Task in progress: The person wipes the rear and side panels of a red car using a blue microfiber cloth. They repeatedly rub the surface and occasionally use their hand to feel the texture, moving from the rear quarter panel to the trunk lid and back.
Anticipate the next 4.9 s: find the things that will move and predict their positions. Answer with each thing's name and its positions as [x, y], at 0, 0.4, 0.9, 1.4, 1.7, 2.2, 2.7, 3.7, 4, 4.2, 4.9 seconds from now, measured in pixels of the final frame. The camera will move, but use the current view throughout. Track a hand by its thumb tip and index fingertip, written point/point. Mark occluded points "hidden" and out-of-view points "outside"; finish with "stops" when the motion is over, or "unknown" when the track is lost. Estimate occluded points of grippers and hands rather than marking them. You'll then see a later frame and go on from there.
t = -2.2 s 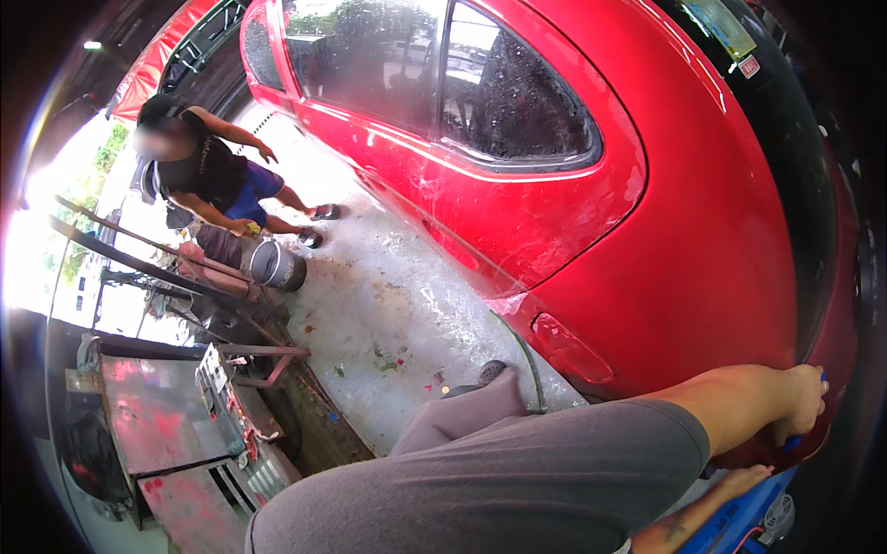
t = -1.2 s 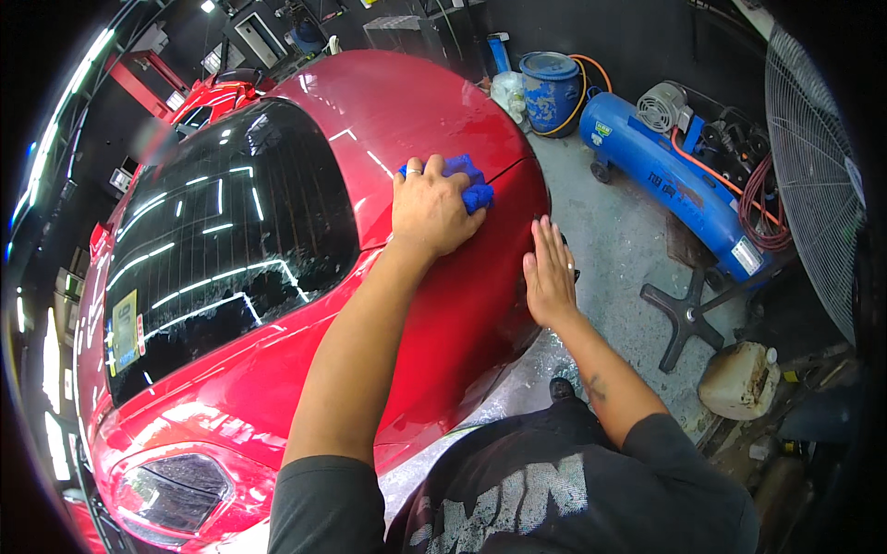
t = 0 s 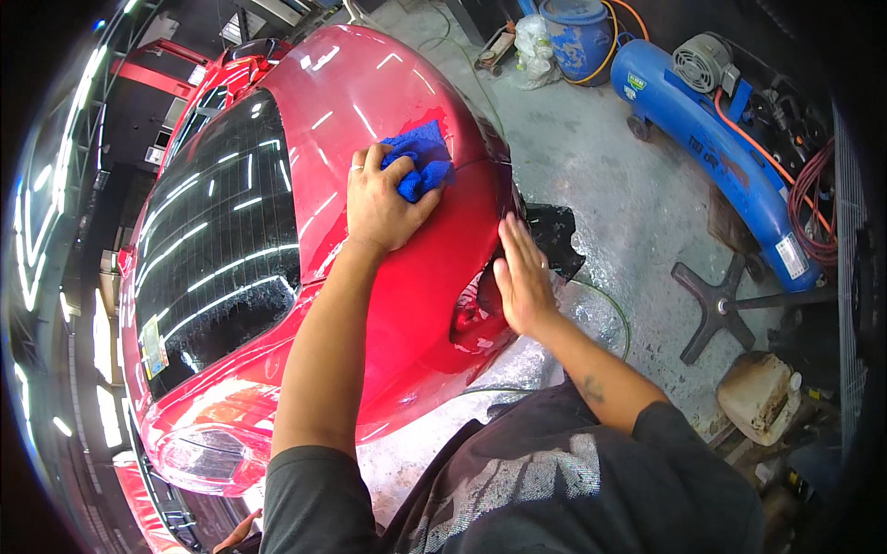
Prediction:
blue microfiber cloth: [420, 158] [419, 158] [419, 157] [419, 157] [417, 156] [418, 156] [417, 160] [420, 156] [425, 154] [426, 155] [479, 332]
left hand: [434, 188]/[413, 171] [435, 186]/[413, 167] [435, 183]/[413, 164] [434, 186]/[413, 166] [436, 183]/[412, 168] [438, 180]/[412, 163] [433, 185]/[411, 164] [432, 177]/[413, 155] [437, 181]/[420, 152] [436, 182]/[418, 155] [470, 376]/[478, 366]
right hand: [500, 261]/[506, 222] [500, 246]/[504, 208] [515, 209]/[510, 173] [507, 207]/[499, 166] [508, 197]/[505, 167] [501, 224]/[506, 186] [488, 247]/[493, 202] [444, 210]/[468, 170] [455, 252]/[471, 205] [510, 139]/[515, 118] [622, 330]/[623, 312]

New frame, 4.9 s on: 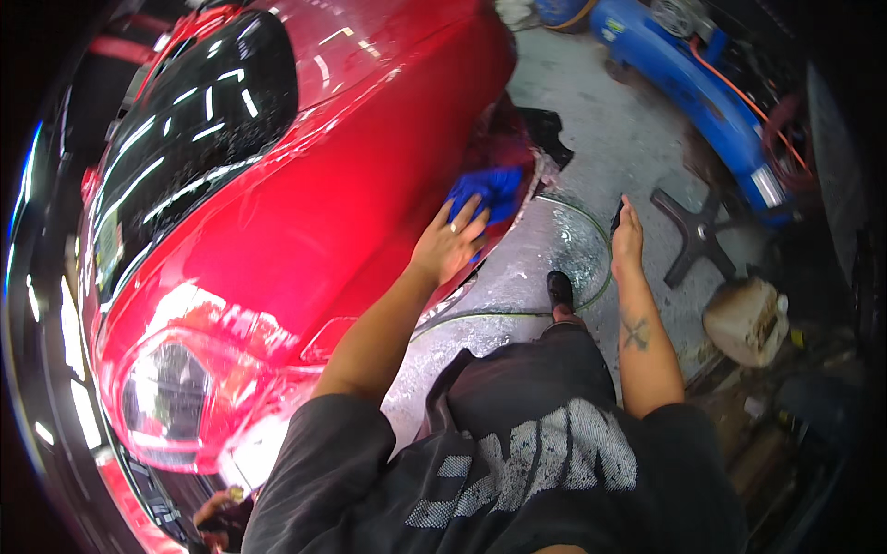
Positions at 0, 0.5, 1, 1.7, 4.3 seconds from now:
blue microfiber cloth: [484, 195] [538, 265] [591, 448] hidden [365, 357]
black sandpaper sheet: [615, 217] [634, 472] outside hidden outside
left hand: [475, 245]/[482, 236] [531, 282]/[531, 257] [591, 460]/[589, 446] outside [357, 376]/[360, 369]
right hand: [626, 205]/[622, 194] [651, 480]/[655, 460] outside outside outside

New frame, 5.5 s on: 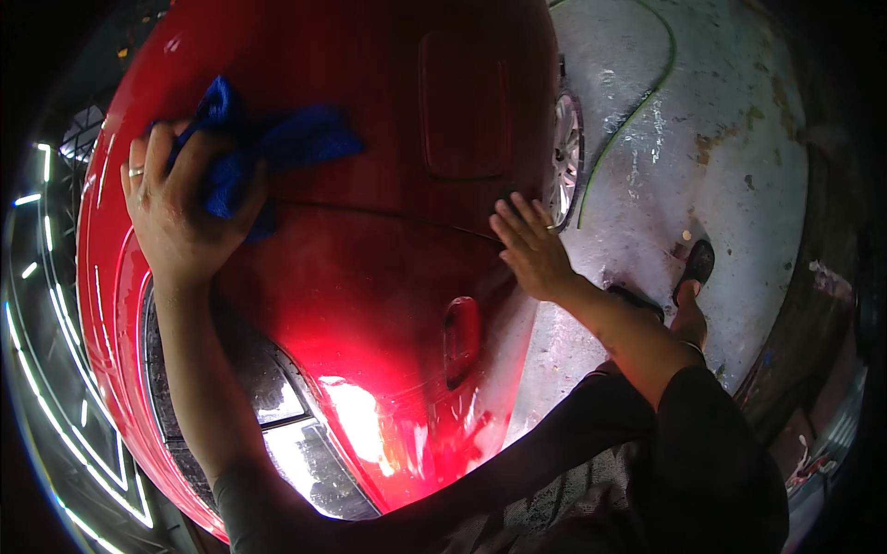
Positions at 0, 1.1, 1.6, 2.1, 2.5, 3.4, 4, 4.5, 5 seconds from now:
blue microfiber cloth: [247, 155] [241, 155] [236, 151] [243, 147] [249, 142] [249, 146] [249, 149] [248, 146] [212, 122]
left hand: [249, 157]/[226, 139] [246, 160]/[228, 135] [256, 156]/[233, 140] [256, 157]/[235, 138] [259, 154]/[238, 130] [258, 164]/[237, 143] [262, 167]/[239, 141] [264, 164]/[242, 135] [238, 157]/[237, 76]
right hand: [500, 250]/[488, 212] [485, 252]/[451, 214] [421, 241]/[418, 177] [414, 167]/[417, 103] [413, 73]/[419, 28] [412, 108]/[421, 57] [419, 68]/[440, 27] [455, 23]/[466, 3] [418, 23]/outside

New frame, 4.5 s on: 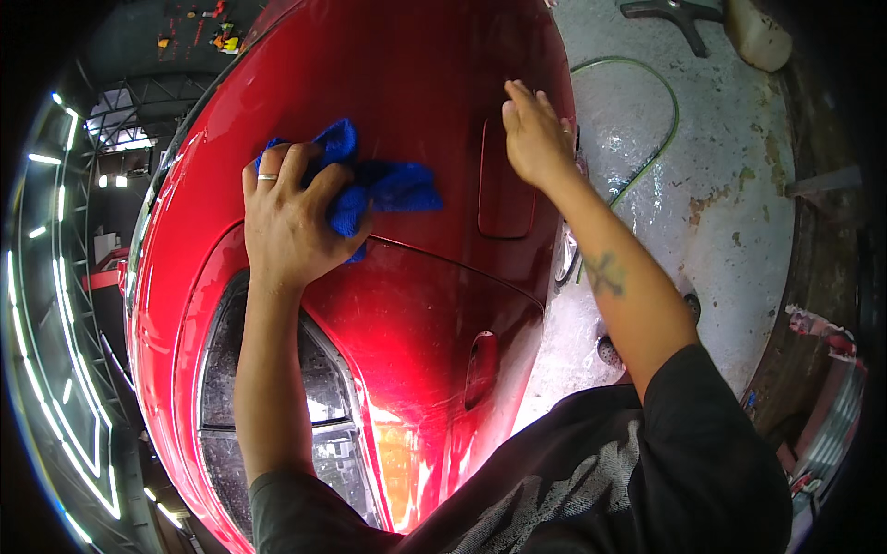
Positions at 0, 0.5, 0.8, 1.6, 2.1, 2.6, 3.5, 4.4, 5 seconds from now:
blue microfiber cloth: [346, 187] [320, 159] [324, 83] outside stops
black sandpaper sheet: hidden hidden hidden [476, 68] [475, 18] outside outside hidden hidden
left hand: [356, 204]/[345, 177] [334, 193]/[352, 128] [346, 109]/[345, 79] outside stops
right hand: [503, 109]/[510, 89] [475, 105]/[480, 69] [478, 62]/[482, 33] [469, 87]/[473, 49] [470, 26]/outside outside [491, 5]/outside [504, 4]/outside outside

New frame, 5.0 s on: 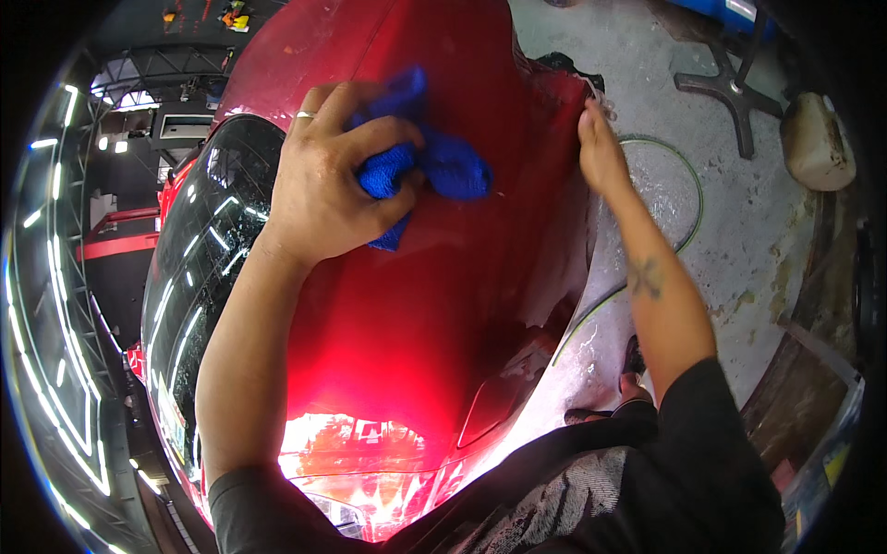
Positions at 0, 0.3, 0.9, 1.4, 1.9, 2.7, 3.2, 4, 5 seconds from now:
blue microfiber cloth: [410, 158] [410, 157] [411, 157] [405, 160] [409, 159] [415, 157] [416, 156] [419, 153] [399, 96]
black sandpaper sheet: hidden hidden hidden hidden hidden [520, 211] [500, 290] [535, 230] outside
left hand: [396, 179]/[405, 142] [399, 176]/[408, 138] [397, 177]/[406, 137] [396, 178]/[409, 142] [397, 176]/[407, 138] [401, 164]/[414, 128] [402, 166]/[410, 132] [406, 171]/[415, 133] [446, 104]/[408, 78]
right hand: [578, 118]/[585, 101] [583, 104]/[589, 86] [584, 111]/[586, 89] [582, 120]/[581, 98] [576, 128]/[581, 100] [511, 251]/[526, 196] [491, 304]/[510, 249] [534, 230]/[551, 187] outside

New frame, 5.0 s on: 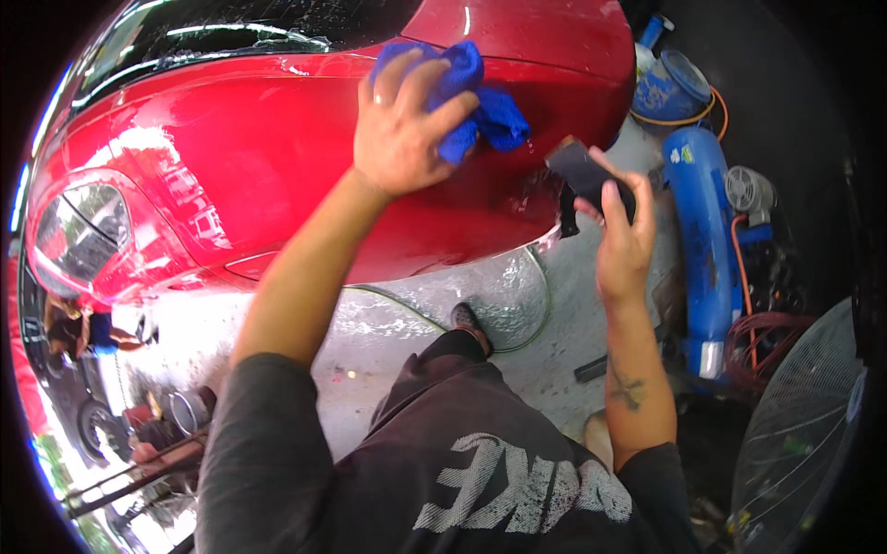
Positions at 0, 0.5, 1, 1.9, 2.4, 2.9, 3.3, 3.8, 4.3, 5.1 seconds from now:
blue microfiber cloth: [460, 100] [394, 106] [474, 149] [512, 175] [503, 177] [492, 176] [497, 172] [489, 178] stops
black sandpaper sheet: [588, 179] [395, 161] [410, 142] [518, 217] [480, 246] [532, 222] [491, 236] hidden hidden hidden
left hand: [466, 133]/[476, 103] [423, 173]/[334, 114] [415, 165]/[410, 182] [525, 200]/[504, 233] [482, 238]/[472, 253] [544, 200]/[514, 237] [486, 226]/[472, 252] [451, 245]/[436, 265] [468, 246]/[458, 260] [494, 231]/[488, 249]
right hand: [601, 187]/[595, 173] [415, 141]/[413, 124] [442, 148]/[391, 102] [509, 159]/[500, 173] [516, 156]/[504, 175] [492, 155]/[476, 196] [495, 161]/[489, 171] [496, 172]/[488, 177] [502, 176]/[487, 178] [502, 174]/[478, 166]

